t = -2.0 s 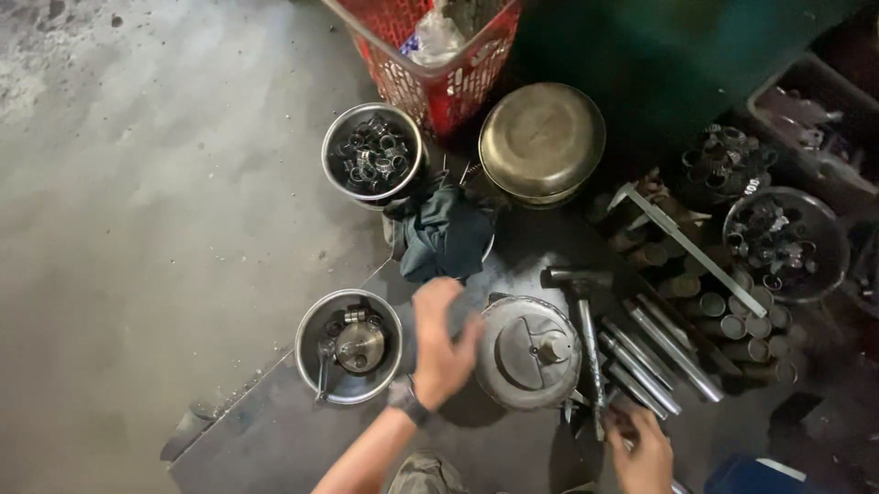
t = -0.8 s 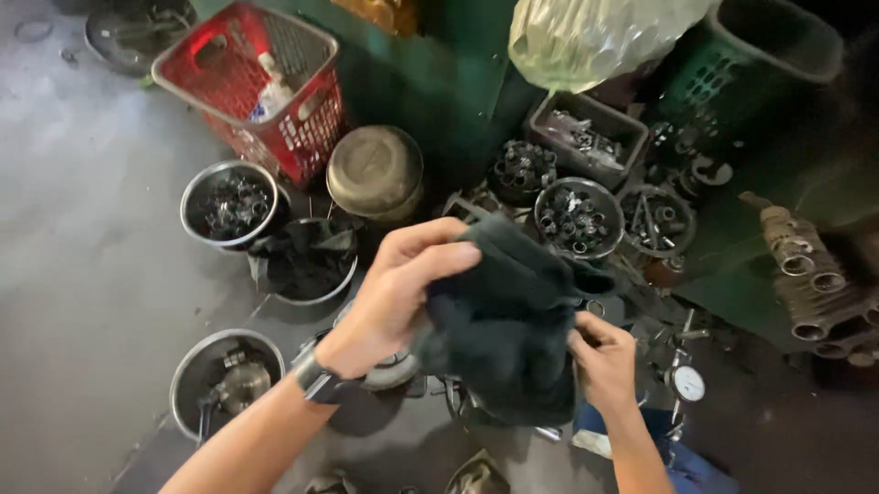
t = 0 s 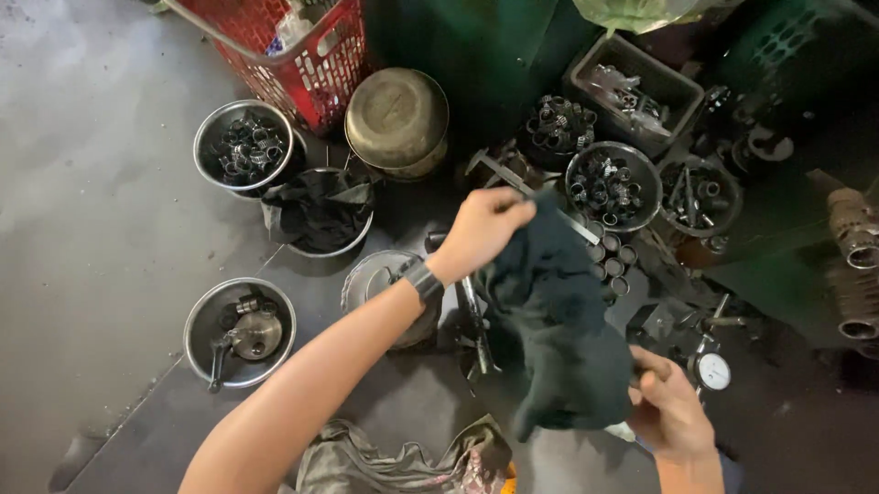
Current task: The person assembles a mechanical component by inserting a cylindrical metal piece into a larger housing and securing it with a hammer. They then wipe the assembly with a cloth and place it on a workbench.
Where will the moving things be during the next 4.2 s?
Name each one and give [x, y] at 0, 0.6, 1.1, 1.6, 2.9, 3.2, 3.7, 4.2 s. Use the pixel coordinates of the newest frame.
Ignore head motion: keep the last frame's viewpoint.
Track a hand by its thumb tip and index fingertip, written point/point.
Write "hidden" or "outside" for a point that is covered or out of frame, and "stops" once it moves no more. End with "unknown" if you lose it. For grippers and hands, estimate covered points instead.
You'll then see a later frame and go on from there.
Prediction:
dark green cloth: [552, 322] [589, 328] [504, 338] [502, 334] [535, 351] [524, 347] [440, 296] [480, 326]
left hand: [529, 210]/[526, 209] [528, 380]/[529, 350] [496, 284]/[500, 300] [492, 279]/[501, 287] [578, 286]/[578, 275] [491, 271]/[492, 247] [387, 331]/[377, 286] [400, 336]/[387, 289]
right hand: [640, 375]/[622, 353] [607, 390]/[663, 342] [569, 331]/[590, 322] [540, 364]/[536, 350] [568, 366]/[551, 349] [559, 366]/[559, 340] [434, 312]/[447, 298] [457, 277]/[465, 281]

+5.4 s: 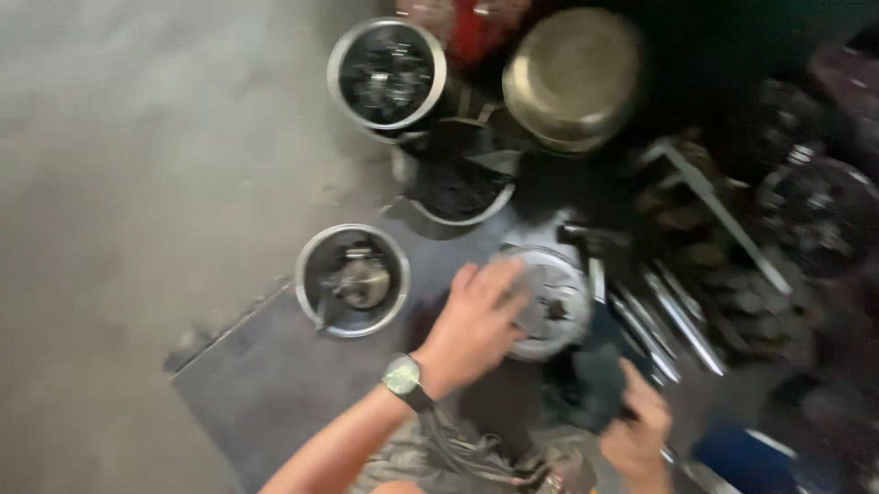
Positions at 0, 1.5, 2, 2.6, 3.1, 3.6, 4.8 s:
dark green cloth: [588, 377] [680, 405] [691, 394] [706, 379] [701, 368] [663, 423] [732, 340]
steel connecting rod: [327, 302] [327, 302] [338, 294] [368, 278] [691, 340] [716, 391] [650, 321]
left hand: [519, 342]/[528, 300] [574, 309]/[585, 292] [345, 253]/[326, 256] [387, 295]/[386, 284] [674, 367]/[651, 353] [708, 393]/[717, 375] [651, 334]/[648, 325]
right hand: [602, 402]/[610, 383] [735, 437]/[723, 420] unknown

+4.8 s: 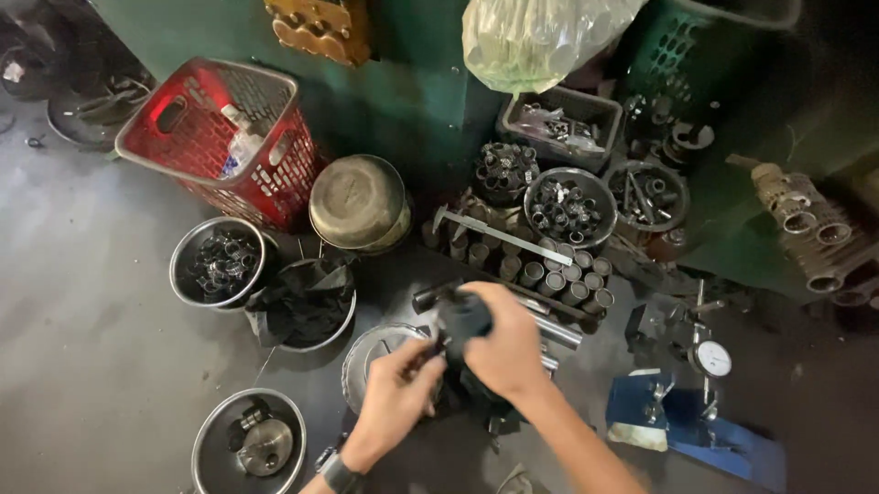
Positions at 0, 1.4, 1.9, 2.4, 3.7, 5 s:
dark green cloth: [470, 336] [284, 305] [248, 324] [270, 314] stops
steel connecting rod: [429, 353] [186, 470] [195, 442] [279, 392] [422, 373] [425, 358]
left hand: [441, 362]/[444, 356] [209, 481]/[217, 465] [220, 454]/[238, 431] [269, 382]/[332, 356] [419, 396]/[391, 337] [374, 388]/[373, 361]
right hand: [479, 330]/[470, 288] [285, 278]/[284, 243] [277, 333]/[271, 301] [364, 364]/[345, 338] [432, 376]/[424, 351] [440, 360]/[434, 327]

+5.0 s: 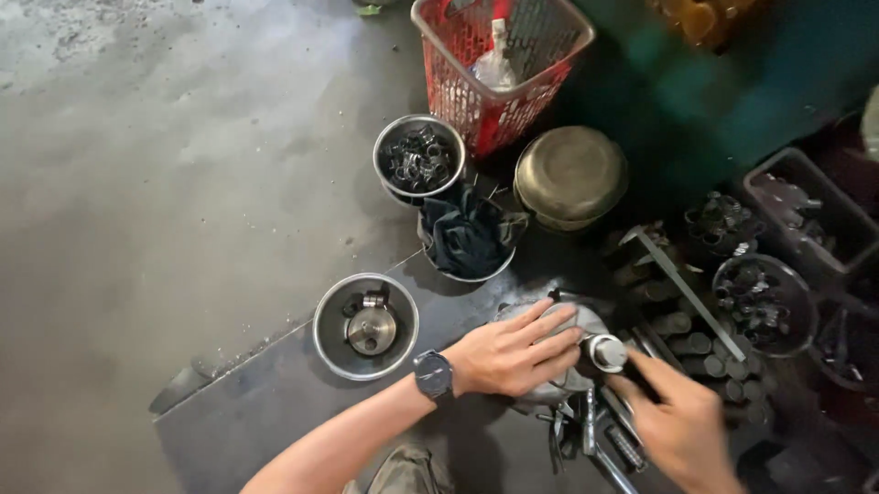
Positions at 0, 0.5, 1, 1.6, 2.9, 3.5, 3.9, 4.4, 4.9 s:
steel connecting rod: [635, 373] [692, 365] [755, 483] [718, 365] [515, 383] [564, 374] [580, 391] [437, 413] [131, 251]
crankshaft half with pin: [570, 350] [578, 392] [627, 446] [608, 403] [468, 355] [500, 386] [524, 406] [451, 365] [47, 338]
left hand: [553, 366]/[573, 345] [539, 398]/[572, 384] [657, 474]/[653, 422] [568, 325]/[569, 316] [433, 314]/[468, 318] [455, 333]/[494, 340] [482, 354]/[526, 372] [427, 338]/[440, 329] outside
right hand: [617, 380]/[627, 348] [728, 314]/[713, 321] outside/[725, 447] [837, 482]/[709, 413] [559, 446]/[520, 423] [594, 353]/[584, 324] [629, 344]/[612, 328] outside/[408, 492] [530, 407]/[531, 338]

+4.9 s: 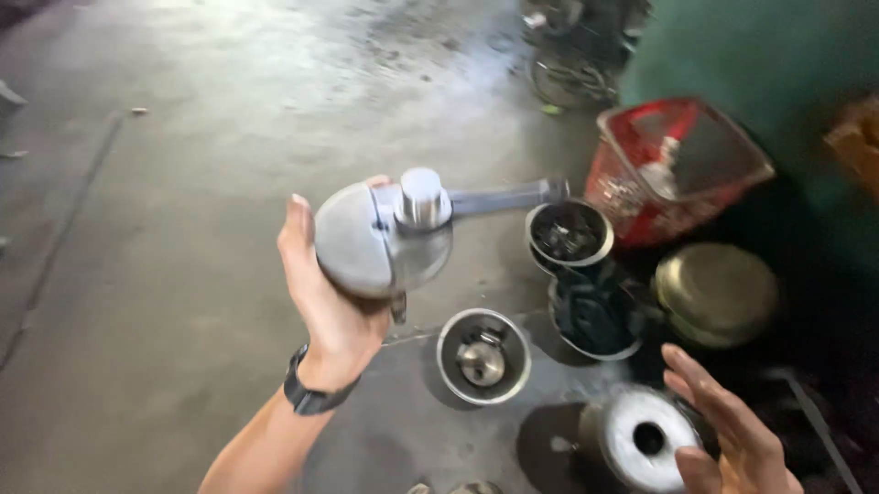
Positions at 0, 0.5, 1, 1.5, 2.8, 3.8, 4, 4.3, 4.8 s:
steel connecting rod: [494, 200] [415, 114] [730, 399] [742, 469] [746, 436] stops
crankshaft half with pin: [383, 239] [304, 176] [642, 378] [680, 447] [657, 437] stops
hammer with steel handle: outside outside outside outside outside [803, 484] [790, 488] outside outside
left hand: [285, 202]/[377, 182] [178, 149]/[296, 126] [620, 357]/[656, 326] [664, 428]/[679, 394] [672, 464]/[676, 428] [675, 467]/[677, 434] [675, 467]/[680, 434] [672, 464]/[676, 431] [674, 463]/[678, 427]
right hand: [685, 441]/[704, 381] [640, 429]/[644, 390] [658, 417]/[697, 376] [685, 471]/[719, 455] outside outside/[786, 482] outside/[781, 483] outside outside

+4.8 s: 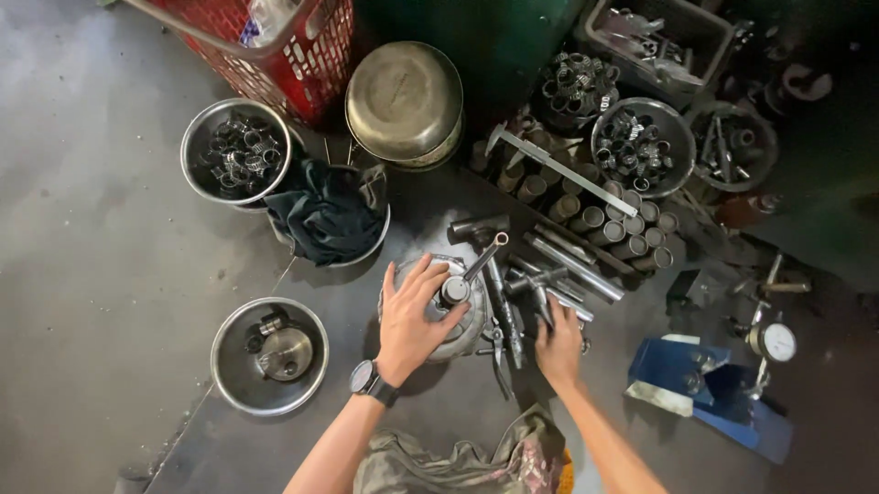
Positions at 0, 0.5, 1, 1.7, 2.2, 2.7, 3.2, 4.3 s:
steel connecting rod: [481, 262] [481, 262] [448, 299] hidden hidden hidden [219, 418] outside
crankshaft half with pin: [439, 298] [439, 298] [427, 306] hidden hidden [425, 395] [145, 477] outside
hammer with steel handle: [541, 298] [536, 269] stops
left hand: [464, 306]/[447, 275] [459, 315]/[434, 269] [418, 298]/[413, 274] [419, 321]/[453, 320] [353, 353]/[358, 325] [367, 337]/[411, 320] outside/[63, 436] outside
right hand: [543, 319]/[551, 294] [534, 272]/[539, 252] [433, 309]/[433, 278] [283, 402]/[243, 379] [315, 377]/[267, 343] [305, 402]/[266, 338] [234, 458]/[151, 471] [199, 359]/[177, 359]

